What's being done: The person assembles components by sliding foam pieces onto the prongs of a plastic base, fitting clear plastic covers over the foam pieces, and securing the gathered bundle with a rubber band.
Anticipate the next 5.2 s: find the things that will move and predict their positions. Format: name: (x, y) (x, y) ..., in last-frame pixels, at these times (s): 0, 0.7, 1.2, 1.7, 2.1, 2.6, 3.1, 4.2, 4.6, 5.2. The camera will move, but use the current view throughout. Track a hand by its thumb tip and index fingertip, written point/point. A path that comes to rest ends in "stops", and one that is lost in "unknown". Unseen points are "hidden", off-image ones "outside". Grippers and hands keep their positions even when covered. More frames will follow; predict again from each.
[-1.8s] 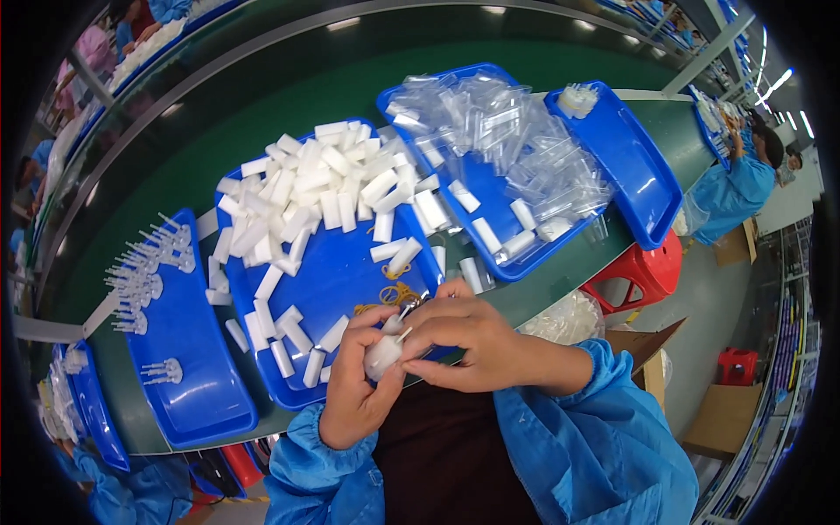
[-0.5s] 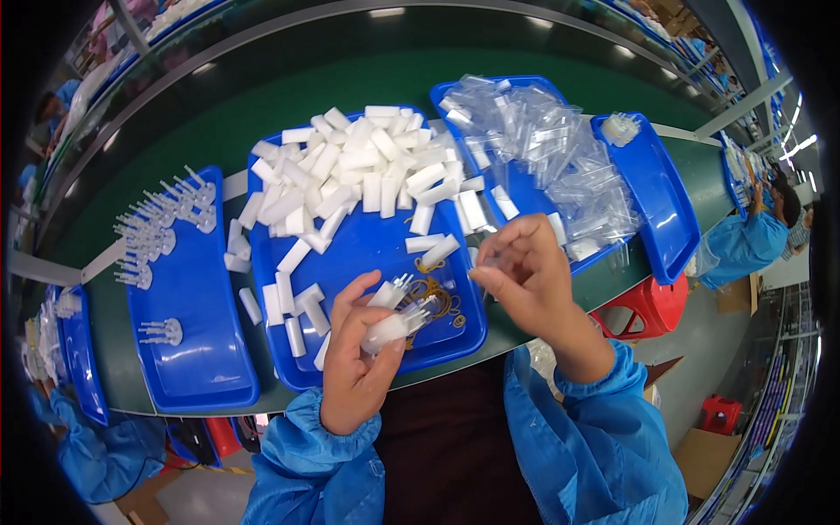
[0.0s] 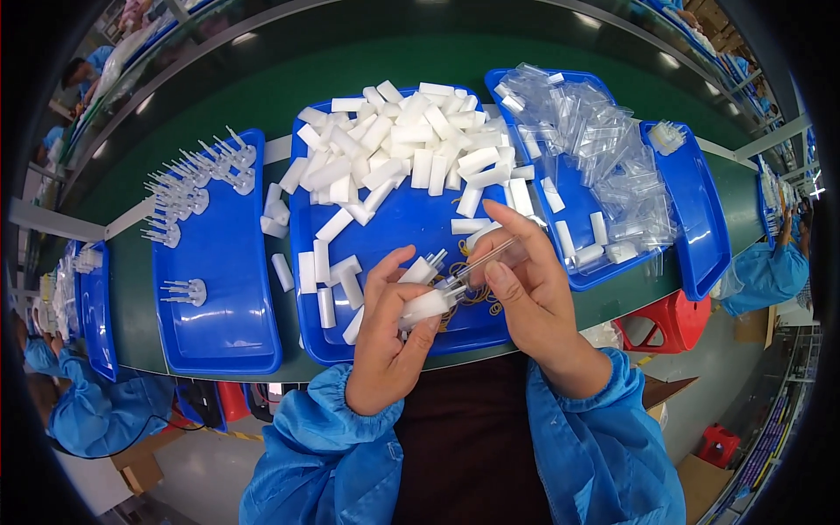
pronged plastic base with white foam pieces: (424, 299) (427, 297) (425, 296) (419, 296) (419, 295) (425, 296) (429, 302) (436, 314) (446, 316) (450, 317)
clear plastic cover: (483, 262) (465, 273) (465, 284) (461, 277) (457, 279) (453, 291) (454, 297) (442, 328) (450, 320) (455, 329)
left hand: (435, 319)/(433, 299) (438, 317)/(433, 294) (435, 314)/(429, 292) (425, 301)/(418, 290) (425, 297)/(421, 288) (426, 296)/(428, 302) (441, 319)/(432, 302) (435, 361)/(411, 284) (432, 319)/(445, 287) (435, 317)/(445, 289)
right hand: (487, 270)/(488, 206) (471, 279)/(465, 234) (476, 279)/(458, 240) (473, 276)/(456, 248) (469, 275)/(457, 249) (468, 287)/(457, 259) (475, 291)/(468, 269) (457, 326)/(458, 303) (451, 335)/(462, 292) (486, 328)/(477, 308)

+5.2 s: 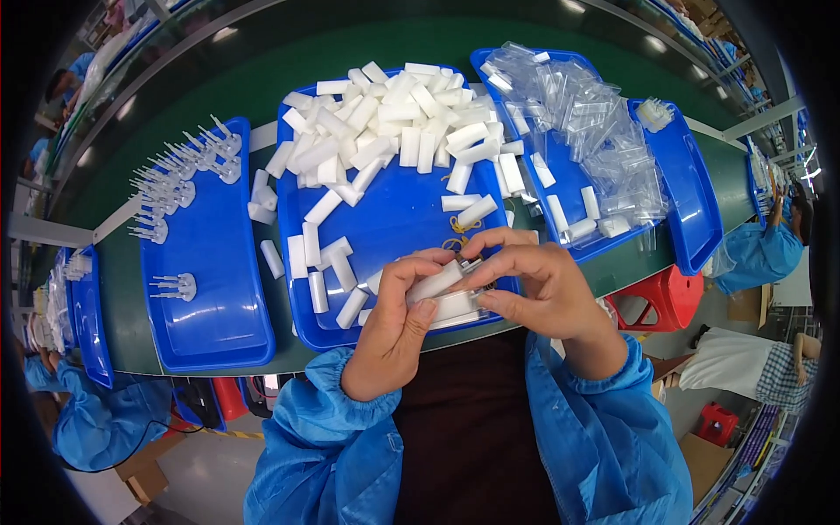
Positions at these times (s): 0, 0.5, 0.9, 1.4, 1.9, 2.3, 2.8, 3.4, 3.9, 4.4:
pronged plastic base with white foam pieces: (444, 294) (453, 301) (444, 308) (437, 294) (434, 297) (431, 295) (418, 286) (419, 279) stops
clear plastic cover: hidden hidden hidden hidden hidden hidden (546, 160) (462, 253) (458, 261) (442, 269)
left hand: (429, 295)/(437, 266) (446, 307)/(451, 275) (451, 323)/(454, 289) (435, 309)/(434, 293) (437, 305)/(434, 290) (438, 304)/(434, 285) (431, 300)/(424, 278) (434, 296)/(429, 272) (434, 290)/(428, 273) (425, 282)/(427, 279)
right hand: (482, 304)/(471, 283) (484, 315)/(481, 301) (492, 315)/(486, 320) (531, 248)/(523, 231) (542, 161)/(529, 154) (548, 149)/(537, 142) (541, 167)/(528, 139) (475, 248)/(460, 215) (474, 255)/(465, 230) (466, 261)/(461, 237)

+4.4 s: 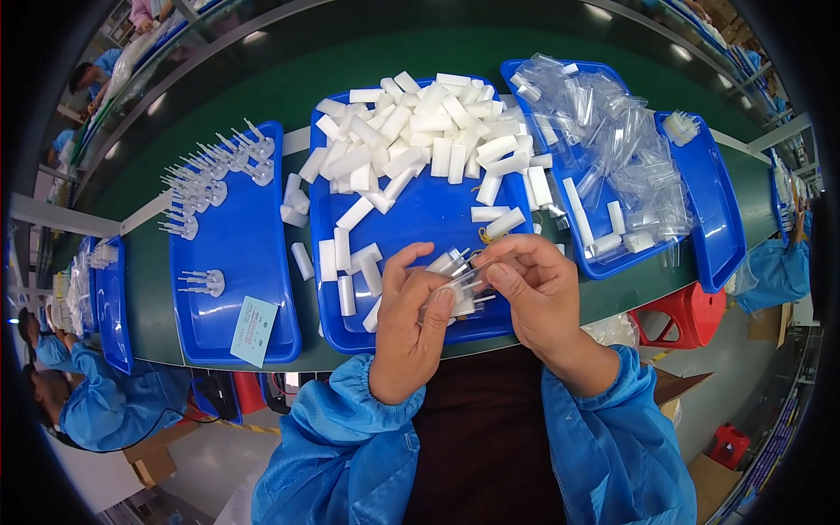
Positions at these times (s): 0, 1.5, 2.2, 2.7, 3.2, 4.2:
pronged plastic base with white foam pieces: (450, 287) (448, 293) (455, 282) (469, 285) (469, 293) (477, 303)
clear plastic cover: (469, 280) (457, 301) (461, 296) (470, 289) (469, 298) (477, 311)
left hand: (452, 292)/(454, 288) (447, 338)/(429, 253) (441, 300)/(434, 247) (448, 301)/(451, 248) (446, 295)/(459, 280) (465, 306)/(476, 295)
right hand: (492, 273)/(489, 249) (483, 292)/(482, 270) (468, 309)/(470, 274) (487, 299)/(489, 256) (508, 297)/(499, 275) (507, 317)/(513, 305)

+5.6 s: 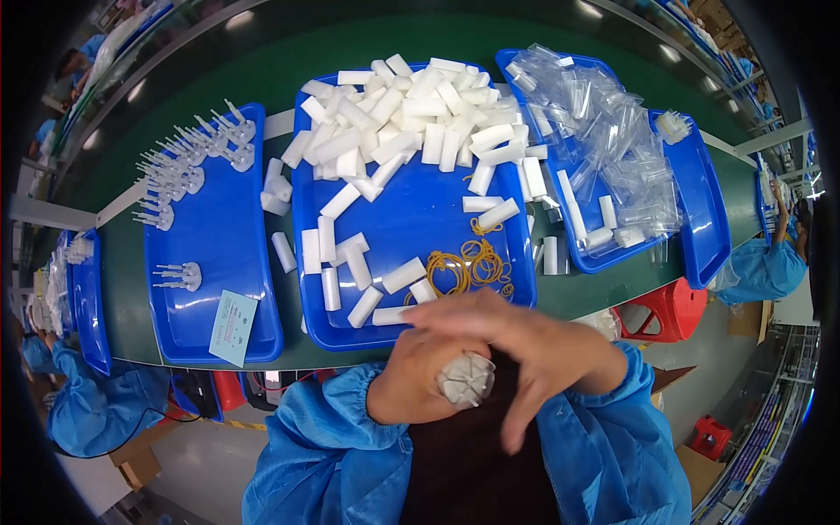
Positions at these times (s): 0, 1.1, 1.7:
pronged plastic base with white foam pieces: (465, 379) (377, 307) (435, 289)
yellow rubber band: (449, 273) (439, 253) (463, 244)
left hand: (484, 381)/(484, 350) (417, 316)/(402, 297) (454, 310)/(434, 274)
right hand: (489, 428)/(427, 316) (450, 246)/(454, 235) (471, 237)/(469, 229)

